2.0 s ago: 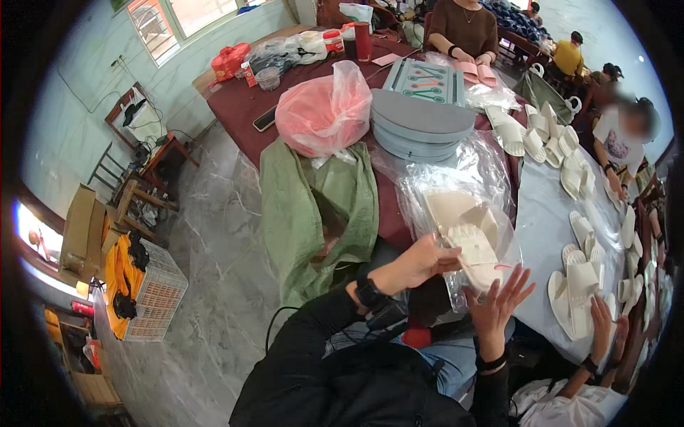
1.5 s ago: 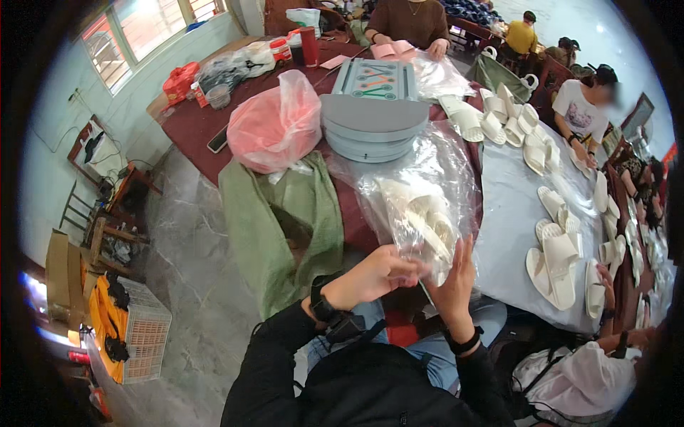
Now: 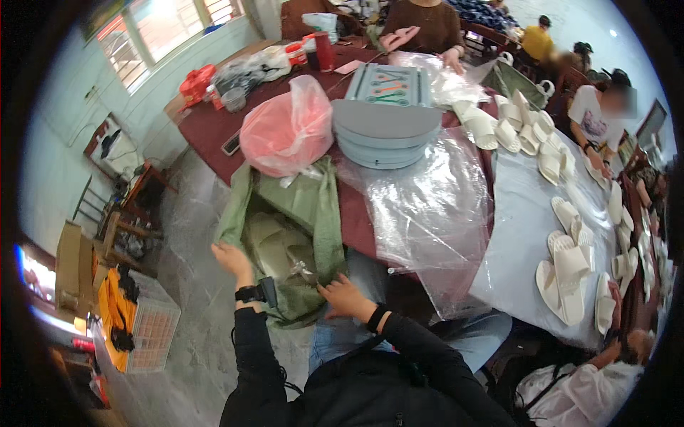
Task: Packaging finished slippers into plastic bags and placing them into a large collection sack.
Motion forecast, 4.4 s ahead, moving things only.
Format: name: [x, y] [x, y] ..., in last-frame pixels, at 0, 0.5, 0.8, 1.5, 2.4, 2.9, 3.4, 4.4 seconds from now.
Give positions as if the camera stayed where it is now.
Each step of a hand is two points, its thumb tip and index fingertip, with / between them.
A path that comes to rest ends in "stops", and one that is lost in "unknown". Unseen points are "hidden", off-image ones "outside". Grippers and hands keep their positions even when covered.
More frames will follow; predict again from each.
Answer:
green woven sack: [283, 243] [311, 237] stops
pair of white slippers: [563, 278] [563, 278] [563, 278] [556, 269] [500, 301] [493, 306] [483, 308] [494, 307]
left hand: [221, 240]/[214, 241] [351, 233]/[355, 214] [413, 265]/[425, 249] [419, 267]/[428, 249] [425, 273]/[446, 261] [423, 233]/[420, 225] [421, 264]/[417, 264] [438, 291]/[433, 271]
right hand: [328, 315]/[318, 288] [372, 294]/[376, 282] [551, 263]/[565, 263] [580, 262]/[579, 259] [525, 308]/[519, 306] [520, 314]/[513, 307] [508, 310]/[504, 315] [520, 317]/[514, 308]

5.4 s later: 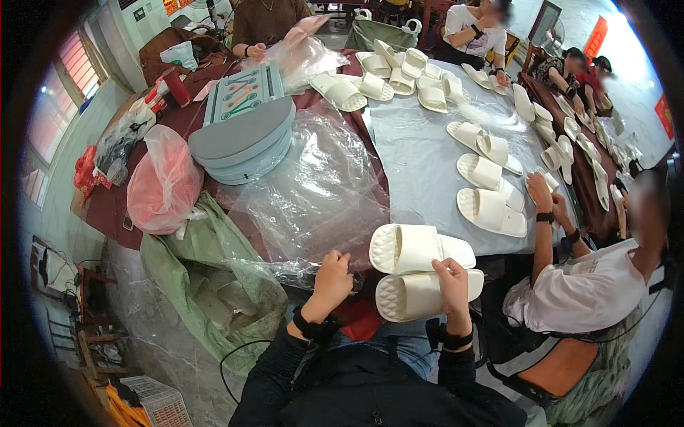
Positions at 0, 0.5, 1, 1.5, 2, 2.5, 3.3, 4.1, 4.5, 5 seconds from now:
pair of white slippers: [421, 272] [417, 271] [409, 275] [413, 259] [409, 259] [400, 253] [400, 250] [389, 248] [393, 240] [384, 241]
clear plastic bag: [305, 213] [293, 225] [297, 214] [308, 218] [301, 224] [315, 194] [317, 189] [312, 186] [320, 190] [319, 186]
left hand: [350, 271]/[349, 252] [349, 263]/[341, 259] [341, 268]/[347, 250] [366, 272]/[373, 247] [381, 276]/[398, 254] [354, 245]/[346, 233] [334, 252]/[335, 242] [340, 250]/[338, 248] [329, 246]/[319, 240] [335, 249]/[320, 232]
right hand: [435, 261]/[435, 271] [432, 261]/[432, 270] [423, 264]/[424, 273] [428, 254]/[427, 265] [424, 260]/[422, 269] [425, 254]/[417, 249] [426, 247]/[416, 243] [415, 250]/[402, 245] [426, 243]/[415, 238] [412, 241]/[402, 236]

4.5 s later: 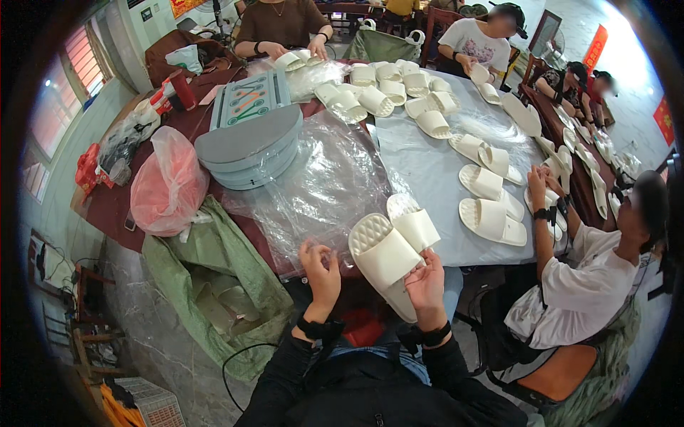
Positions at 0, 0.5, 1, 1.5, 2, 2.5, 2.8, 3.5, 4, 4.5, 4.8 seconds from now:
green woven sack: [214, 285] [214, 285] [214, 285] [214, 285] [214, 285] [214, 285] [214, 285] [214, 285] [214, 285] [238, 327] [215, 289]
pair of white slippers: [398, 248] [388, 248] [387, 241] [361, 250] [352, 239] [339, 243] [325, 259] [298, 299] [305, 251] [180, 268] [213, 294]
clear plastic bag: [326, 197] [325, 193] [321, 195] [313, 204] [320, 214] [340, 251] [333, 268] [307, 302] [317, 258] [187, 278] [214, 296]
left hand: [334, 253]/[324, 247] [339, 256]/[325, 239] [357, 275]/[354, 261] [331, 255]/[340, 246] [356, 273]/[366, 263] [366, 285]/[374, 278] [359, 298]/[374, 284] [348, 322]/[365, 317] [201, 262]/[175, 254] [174, 315]/[174, 315] [166, 300]/[165, 299]
right hand: [429, 251]/[419, 246] [416, 249]/[406, 244] [406, 240]/[391, 230] [392, 256]/[372, 248] [373, 269]/[373, 231] [385, 273]/[431, 229] [389, 286]/[399, 245] [380, 313]/[374, 294] [390, 275]/[388, 272] [241, 307]/[238, 292] [250, 313]/[239, 287]

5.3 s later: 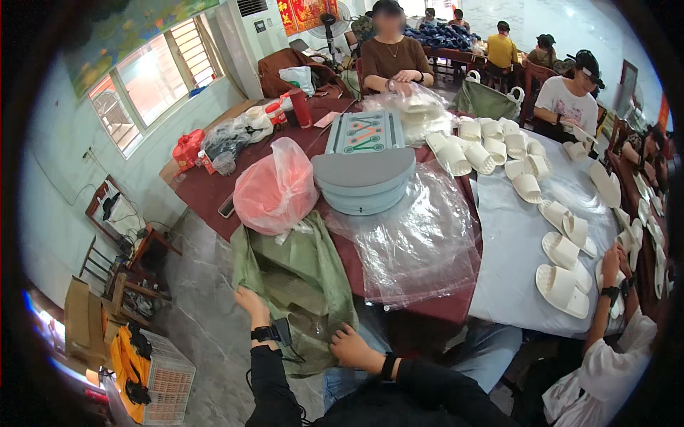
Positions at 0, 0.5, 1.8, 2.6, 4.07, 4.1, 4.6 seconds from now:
pair of white slippers: [563, 276] [563, 276] [540, 280] [505, 266] [486, 249] [487, 250] [494, 245]
single white slipper: hidden hidden [568, 271] [554, 282] [568, 238] stops
left hand: [239, 286]/[240, 282] [306, 266]/[302, 256] [412, 304]/[414, 284] stops
right hand: [339, 361]/[331, 345] [337, 354]/[333, 347] [536, 273]/[548, 273] [526, 282]/[558, 273] [483, 245]/[500, 233] [481, 247]/[497, 234] [515, 235]/[512, 231]

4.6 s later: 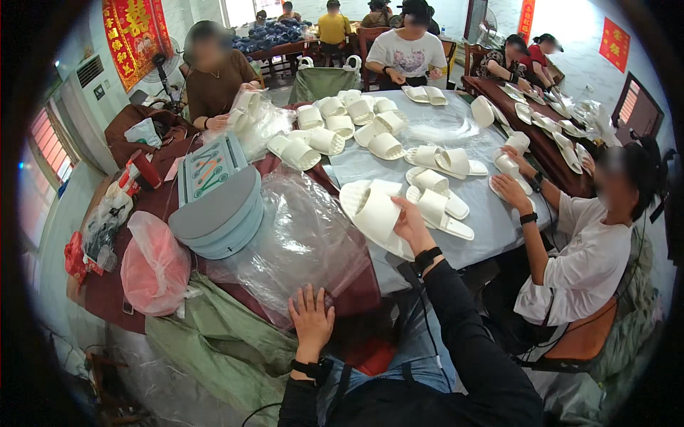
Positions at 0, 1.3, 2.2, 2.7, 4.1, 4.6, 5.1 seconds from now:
pair of white slippers: [378, 216] [360, 241] [344, 253] [372, 307] [387, 313] [383, 309] [382, 278]
left hand: [333, 308]/[322, 290] [331, 310]/[320, 291] [311, 298]/[305, 282] [312, 289]/[306, 276] [328, 293]/[321, 280] [315, 286]/[313, 280] [331, 291]/[329, 280]
right hand: [393, 198]/[389, 196] [418, 229]/[436, 212] [367, 249]/[355, 243] [398, 286]/[378, 283] [400, 295]/[391, 299] [401, 292]/[389, 296] [386, 275]/[377, 268]

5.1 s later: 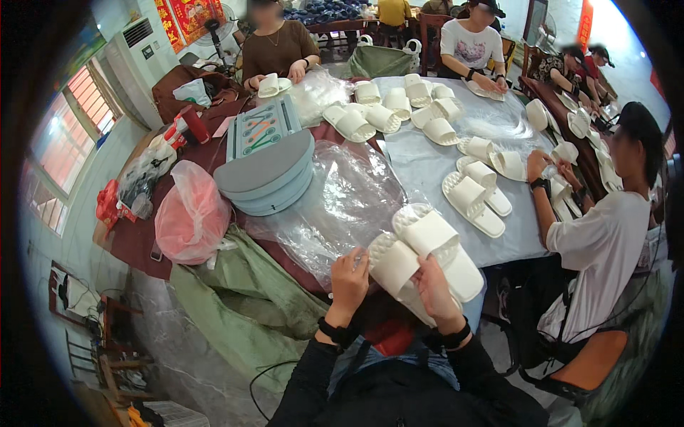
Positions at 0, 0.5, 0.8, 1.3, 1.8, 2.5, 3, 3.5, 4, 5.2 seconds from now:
pair of white slippers: [419, 259] [400, 244] [404, 243] [399, 264] [401, 247] [380, 241] [377, 242] [374, 249] [233, 304] [275, 304]
clear plastic bag: [340, 213] [333, 214] [333, 215] [336, 213] [337, 222] [354, 210] [342, 229] [336, 248] [213, 297] [277, 299]
left hand: [366, 264]/[366, 253] [379, 270]/[376, 262] [356, 257]/[339, 245] [357, 253]/[343, 243] [362, 260]/[360, 253] [369, 265]/[365, 251] [348, 242]/[355, 243] [307, 233]/[317, 231] [186, 293]/[197, 277] [264, 360]/[249, 349]
right hand: [424, 256]/[415, 249] [403, 250]/[398, 238] [415, 260]/[416, 243] [403, 271]/[404, 259] [399, 261]/[412, 244] [373, 246]/[384, 224] [409, 300]/[427, 243] [432, 287]/[437, 239] [333, 320]/[330, 318] [304, 280]/[302, 284]

